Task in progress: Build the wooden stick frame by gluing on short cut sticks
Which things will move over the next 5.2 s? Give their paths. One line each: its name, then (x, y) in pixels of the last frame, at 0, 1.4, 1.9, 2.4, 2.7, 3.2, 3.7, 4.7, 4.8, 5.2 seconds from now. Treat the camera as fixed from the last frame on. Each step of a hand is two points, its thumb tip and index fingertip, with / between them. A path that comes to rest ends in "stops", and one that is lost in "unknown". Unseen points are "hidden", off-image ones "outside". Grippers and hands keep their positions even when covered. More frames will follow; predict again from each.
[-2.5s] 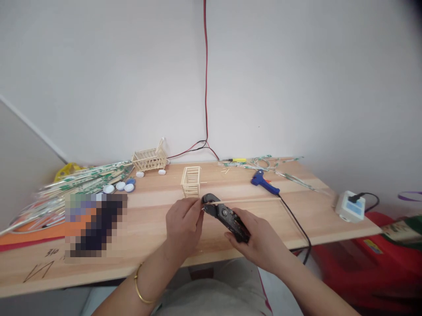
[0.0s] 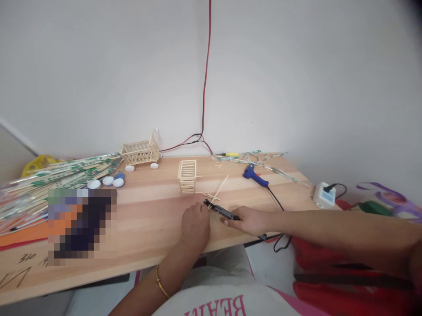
black pipe cutter: (231, 216) (232, 218) (241, 197) (243, 194) stops
long wooden stick: (218, 191) (220, 193) (218, 182) (218, 182) (218, 182) (216, 180) (226, 183) (215, 205) (213, 205) (208, 205)
short wooden stick: hidden hidden (196, 200) (198, 200) (202, 198) (200, 197) (199, 195) (207, 213) stops
left hand: (203, 215)/(205, 213) (203, 216)/(206, 213) (197, 203)/(199, 205) (197, 204)/(199, 202) (199, 202)/(202, 201) (198, 200)/(202, 201) (197, 199)/(202, 196) (205, 213)/(209, 212) (205, 214)/(208, 211) (204, 215)/(206, 209)
right hand: (223, 222)/(235, 230) (224, 223)/(238, 231) (237, 206)/(244, 206) (235, 200)/(241, 184) (217, 197)/(216, 192) (215, 190)/(214, 188) (218, 193)/(215, 192) (211, 210)/(207, 212) (209, 210)/(204, 211) (207, 214)/(206, 217)

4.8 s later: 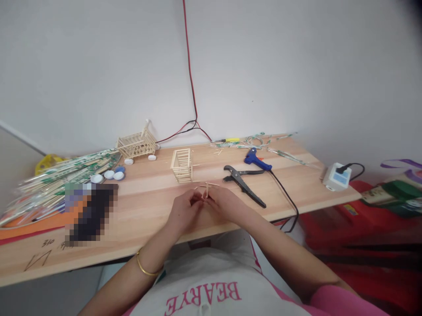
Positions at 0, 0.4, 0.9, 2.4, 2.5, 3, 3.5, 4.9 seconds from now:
long wooden stick: (206, 193) (202, 193) (204, 194) (204, 198) (206, 200) (210, 193) (204, 181) (219, 185)
short wooden stick: (203, 200) (201, 200) (202, 201) (203, 203) (203, 202) (204, 200) (205, 198) (214, 199)
left hand: (200, 202)/(203, 200) (200, 203)/(201, 197) (200, 206)/(205, 197) (205, 207)/(208, 202) (206, 207)/(208, 204) (213, 200)/(213, 200) (212, 196)/(212, 197) (215, 203)/(217, 206)
right hand: (204, 199)/(199, 200) (202, 202)/(202, 205) (202, 204)/(199, 204) (205, 205)/(204, 208) (206, 205)/(206, 208) (209, 196)/(213, 203) (210, 202)/(208, 190) (215, 200)/(216, 200)

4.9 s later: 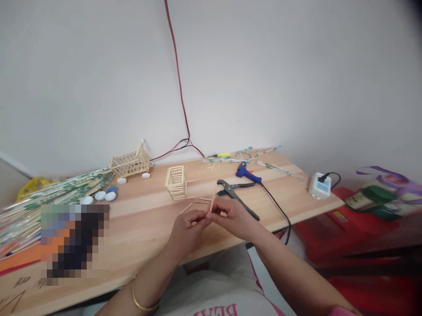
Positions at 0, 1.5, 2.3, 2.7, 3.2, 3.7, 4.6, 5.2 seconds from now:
black pipe cutter: (235, 195) (225, 215) stops
left hand: (211, 218)/(213, 221) (193, 207)/(201, 200) (193, 207)/(202, 201) (200, 208)/(206, 204) (203, 210)/(207, 215) stops
right hand: (210, 215)/(211, 215) (234, 226)/(226, 210) (230, 224)/(225, 213) (225, 227)/(233, 221) (222, 218)/(238, 229) (220, 215)/(239, 229) (219, 213)/(237, 230) (216, 215)/(236, 230)

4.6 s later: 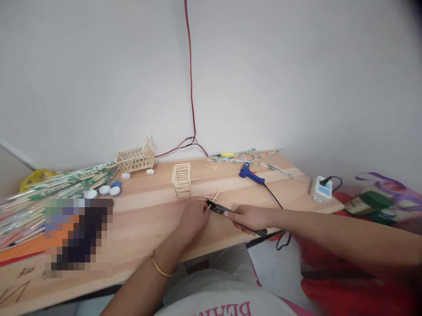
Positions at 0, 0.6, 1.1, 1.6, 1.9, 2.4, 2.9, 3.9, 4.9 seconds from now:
left hand: (206, 209)/(209, 216) (206, 209)/(208, 214) (206, 209)/(209, 215) (206, 210)/(208, 216) (206, 208)/(208, 214) (205, 209)/(205, 212) (205, 209)/(208, 210) (205, 210)/(207, 211) (192, 201)/(194, 203)

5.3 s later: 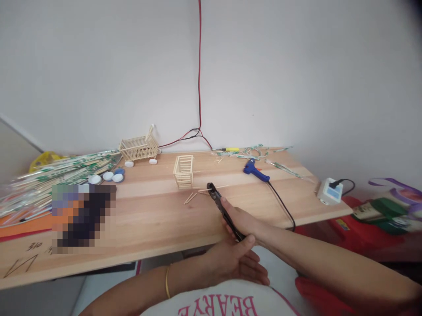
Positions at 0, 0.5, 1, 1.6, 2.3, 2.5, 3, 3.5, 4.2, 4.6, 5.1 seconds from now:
black pipe cutter: (228, 219) (224, 221) (221, 221) (219, 215) (229, 199) (241, 184) (235, 188) stops
long wooden stick: (212, 190) (210, 195) (206, 197) (204, 196) hidden hidden hidden hidden hidden hidden hidden
short wooden stick: (189, 198) (189, 198) (189, 198) (189, 198) (189, 198) (189, 198) (189, 198) (186, 196) (194, 197) (202, 200) (207, 204)
medium-length wooden stick: hidden hidden hidden hidden hidden hidden hidden hidden (219, 192) (212, 198) (210, 197)
left hand: (251, 234)/(257, 257) (250, 245)/(262, 264) (248, 244)/(253, 268) (246, 246)/(247, 261) (259, 256)/(259, 273) (262, 259)/(258, 265) (190, 196)/(191, 199) (183, 189)/(185, 194) (188, 200)/(192, 200) (204, 207)/(209, 203) (212, 208)/(212, 214)
right hand: (224, 195)/(226, 225) (216, 207)/(227, 236) (210, 211)/(223, 235) (209, 214)/(219, 224) (224, 203)/(233, 211) (234, 188)/(248, 191) (259, 149)/(258, 150) (255, 147)/(255, 147) (219, 188)/(221, 186) (212, 192)/(214, 189) (209, 198)/(212, 192)

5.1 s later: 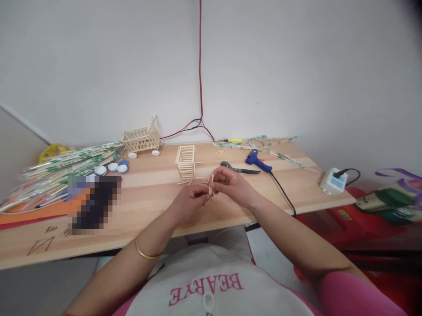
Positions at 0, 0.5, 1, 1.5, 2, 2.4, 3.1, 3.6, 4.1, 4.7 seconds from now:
black pipe cutter: (238, 176) (238, 176) (238, 176) (238, 176) (238, 176) (236, 179) (239, 197) (227, 201) stops
short wooden stick: (209, 192) (209, 197) (207, 197) (208, 197) (212, 194) (209, 193) (203, 186) (202, 191) hidden hidden
medium-length wooden stick: (212, 185) (211, 196) (208, 195) (209, 196) (215, 189) (211, 188) (205, 182) (211, 185) (214, 189) (213, 189)
left hand: (213, 196)/(213, 201) (208, 201)/(210, 204) (207, 203)/(208, 204) (206, 203)/(209, 205) (213, 202)/(216, 206) (209, 197)/(209, 208) (203, 189)/(206, 192) (203, 193)/(209, 188) (205, 194)/(209, 195) (207, 195)/(208, 198)
right hand: (210, 186)/(214, 181) (208, 200)/(207, 201) (207, 201)/(208, 203) (208, 201)/(208, 203) (210, 196)/(211, 196) (227, 196)/(230, 168) (240, 210)/(238, 188) (228, 214)/(225, 192) (225, 214)/(229, 204) (227, 210)/(233, 204)

